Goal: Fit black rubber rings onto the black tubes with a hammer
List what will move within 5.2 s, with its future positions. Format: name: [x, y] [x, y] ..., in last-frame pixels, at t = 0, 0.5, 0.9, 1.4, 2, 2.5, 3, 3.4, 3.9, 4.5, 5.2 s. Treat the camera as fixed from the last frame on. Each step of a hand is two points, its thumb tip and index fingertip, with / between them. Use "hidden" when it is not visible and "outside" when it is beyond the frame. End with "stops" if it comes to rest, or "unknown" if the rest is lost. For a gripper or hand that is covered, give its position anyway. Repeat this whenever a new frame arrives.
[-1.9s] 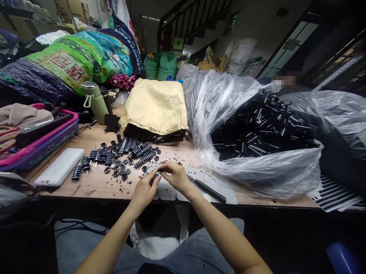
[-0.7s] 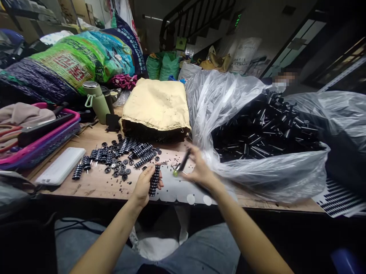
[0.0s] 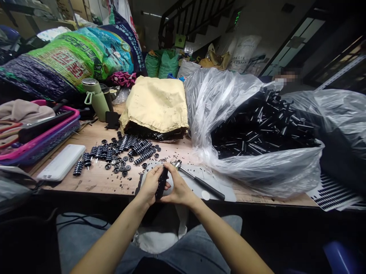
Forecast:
small hammer with yellow-green tip and black handle: [200, 181] [200, 181] [199, 180] [169, 188] [191, 186] [203, 187] [203, 187] [203, 187] [203, 187] [203, 187] [193, 179]
black tube: [163, 183] [165, 175] [164, 177] [159, 180] [165, 175] hidden hidden hidden hidden hidden hidden
stack of black rubber rings: hidden hidden hidden hidden hidden [145, 149] [158, 171] [168, 167] [164, 180] hidden hidden
black tube: hidden hidden hidden hidden hidden hidden [200, 152] [176, 169] [169, 180] [171, 179] [161, 177]
left hand: [165, 166]/[166, 168] [164, 179]/[171, 171] [157, 179]/[168, 173] [174, 190]/[175, 172] [164, 181]/[170, 174] [152, 153]/[151, 150] [170, 159]/[168, 163] [178, 168]/[173, 169] [169, 163]/[172, 166] [170, 180]/[174, 169] [179, 188]/[177, 173]
right hand: [159, 201]/[163, 165] [181, 181]/[187, 167] [197, 186]/[196, 191] [174, 192]/[174, 198] [194, 190]/[195, 198] [208, 164]/[210, 164] [202, 154]/[198, 152] [173, 182]/[176, 155] [164, 202]/[173, 161] [170, 188]/[176, 167] [191, 178]/[189, 190]

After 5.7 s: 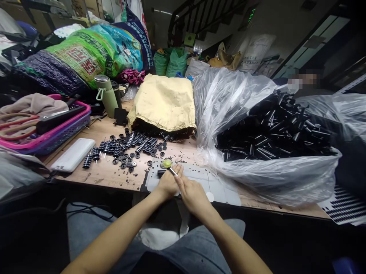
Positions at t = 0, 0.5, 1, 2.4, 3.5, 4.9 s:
small hammer with yellow-green tip and black handle: [181, 180] [195, 181] [210, 189] [210, 189] [197, 193] [191, 189]
stack of black rubber rings: hidden hidden [167, 156] [171, 181] hidden hidden
black tube: hidden hidden [230, 150] [175, 180] [172, 177] hidden
left hand: [180, 179]/[183, 170] [156, 143]/[158, 139] [176, 156]/[173, 151] [179, 164]/[181, 163] [166, 180]/[175, 175] [155, 163]/[156, 153]
right hand: [177, 179]/[178, 186] [193, 174]/[197, 179] [228, 149]/[230, 151] [175, 196]/[178, 161] [199, 190]/[199, 198] [174, 162]/[174, 163]

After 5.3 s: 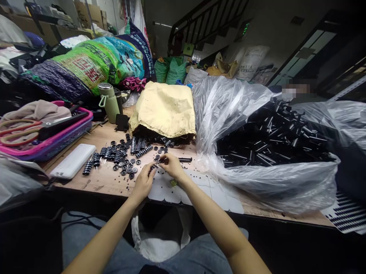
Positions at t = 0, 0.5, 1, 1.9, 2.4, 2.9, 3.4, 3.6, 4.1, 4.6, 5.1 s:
black tube: [183, 160] [183, 160] [183, 160] [183, 160] [183, 160] [183, 160] [183, 160] [183, 160] [178, 168] [172, 178] [168, 181]
stack of black rubber rings: [151, 170] [154, 173] [149, 173] [144, 174] [145, 176] [149, 174] [159, 176] [162, 174] [171, 176] [164, 172] [164, 186]
black rubber ring: hidden hidden hidden hidden [159, 154] [156, 167] [163, 171] [165, 171] hidden hidden hidden
left hand: [155, 169]/[156, 162] [156, 173]/[159, 166] [150, 173]/[153, 165] [151, 170]/[152, 166] [151, 173]/[152, 169] [155, 173]/[154, 165] [164, 176]/[166, 168] [166, 176]/[165, 165] [174, 178]/[174, 177] [172, 172]/[172, 169] [171, 169]/[173, 169]
right hand: [161, 163]/[159, 159] [163, 169]/[159, 165] [156, 171]/[151, 167] [158, 162]/[157, 160] [159, 158]/[158, 158] [155, 163]/[156, 166] [165, 171]/[165, 170] [169, 168]/[165, 168] [178, 175]/[173, 171] [167, 196]/[172, 160] [163, 205]/[169, 162]

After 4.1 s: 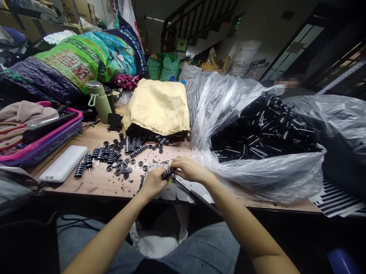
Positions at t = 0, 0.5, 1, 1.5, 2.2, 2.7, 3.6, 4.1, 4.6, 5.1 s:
small hammer with yellow-green tip and black handle: [193, 194] [193, 194] [193, 194] [193, 194] [196, 194] [181, 190] [202, 193] stops
black tube: [173, 166] [167, 177] [164, 180] [161, 179] [169, 182] hidden hidden hidden hidden hidden
stack of black rubber rings: [166, 174] [159, 171] [159, 185] hidden hidden hidden hidden hidden hidden hidden
stack of black rubber rings: hidden hidden hidden hidden hidden hidden [162, 175] [172, 166] [159, 186] [171, 185]
black tube: hidden hidden hidden hidden hidden hidden hidden [192, 159] [173, 176] [177, 178]
left hand: [170, 177]/[170, 175] [167, 170]/[167, 167] [166, 168]/[168, 168] [160, 184]/[162, 171] [165, 185]/[174, 178] [174, 186]/[177, 178] [166, 174]/[165, 173] [180, 168]/[177, 165] [167, 169]/[169, 170] [173, 185]/[176, 181]
right hand: [173, 173]/[168, 170] [162, 194]/[166, 158] [159, 203]/[164, 161] [158, 191]/[161, 167] [196, 194]/[197, 204] [178, 191]/[179, 199] [219, 146]/[219, 146] [198, 154]/[196, 158] [167, 194]/[176, 159] [184, 169]/[170, 178]

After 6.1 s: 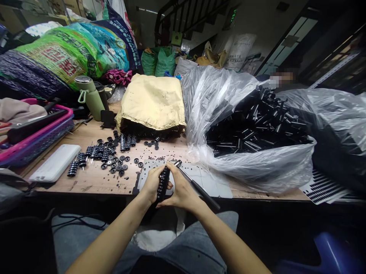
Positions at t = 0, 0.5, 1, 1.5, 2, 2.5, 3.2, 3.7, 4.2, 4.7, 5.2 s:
small hammer with yellow-green tip and black handle: [197, 186] [197, 186] [191, 185] [169, 191] [168, 177] [194, 175] [198, 182] stops
black tube: [165, 183] [167, 176] [165, 176] [159, 181] [157, 173] hidden hidden hidden hidden hidden hidden
stack of black rubber rings: hidden hidden hidden hidden hidden hidden [163, 169] [159, 164] [156, 166] [156, 181] hidden
black tube: hidden hidden hidden hidden hidden hidden hidden [172, 166] [166, 169] [161, 179] [166, 174]
left hand: [166, 165]/[169, 169] [166, 179]/[169, 168] [159, 179]/[168, 174] [170, 187]/[173, 173] [172, 178]/[174, 167] [130, 141]/[126, 136] [159, 173]/[161, 163] [165, 161]/[164, 159] [159, 162]/[162, 163] [158, 163]/[163, 167] [167, 175]/[168, 165]
right hand: [158, 208]/[166, 164] [164, 187]/[168, 165] [191, 182]/[192, 190] [167, 186]/[168, 193] [163, 173]/[166, 176] [189, 173]/[193, 178] [204, 145]/[209, 143] [174, 166]/[170, 172] [163, 179]/[168, 154] [157, 199]/[163, 162] [162, 186]/[167, 163]

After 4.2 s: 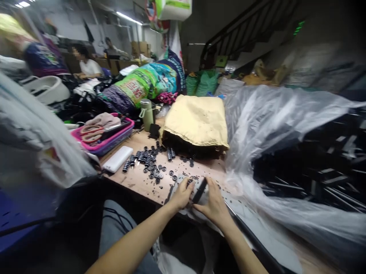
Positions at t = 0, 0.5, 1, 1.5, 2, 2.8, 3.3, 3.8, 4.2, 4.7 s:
small hammer with yellow-green tip and black handle: [237, 221] [237, 221] [237, 221] [234, 208] [238, 220] [213, 205] [230, 206] [244, 223] stops
stack of black rubber rings: [189, 184] [189, 200] hidden hidden hidden hidden hidden hidden hidden hidden
black tube: [200, 191] [194, 200] [199, 196] [197, 192] [199, 198] [190, 195] hidden hidden hidden hidden
stack of black rubber rings: hidden hidden hidden hidden hidden hidden hidden [186, 180] [198, 183] [195, 195]
black tube: hidden hidden hidden hidden hidden hidden hidden [247, 170] [205, 187] [210, 202]
left hand: [194, 181]/[196, 183] [193, 182]/[197, 187] [200, 198]/[202, 187] [196, 195]/[199, 185] [193, 199]/[202, 194] [201, 206]/[207, 199] [171, 150]/[169, 146] [196, 174]/[195, 171] [208, 189]/[204, 190] [200, 184]/[203, 181]
right hand: [194, 201]/[204, 175] [188, 222]/[199, 182] [193, 209]/[202, 185] [231, 206]/[229, 215] [230, 216]/[231, 230] [210, 206]/[211, 218] [232, 200]/[235, 205] [244, 182]/[242, 181] [214, 199]/[217, 186] [202, 216]/[216, 182]

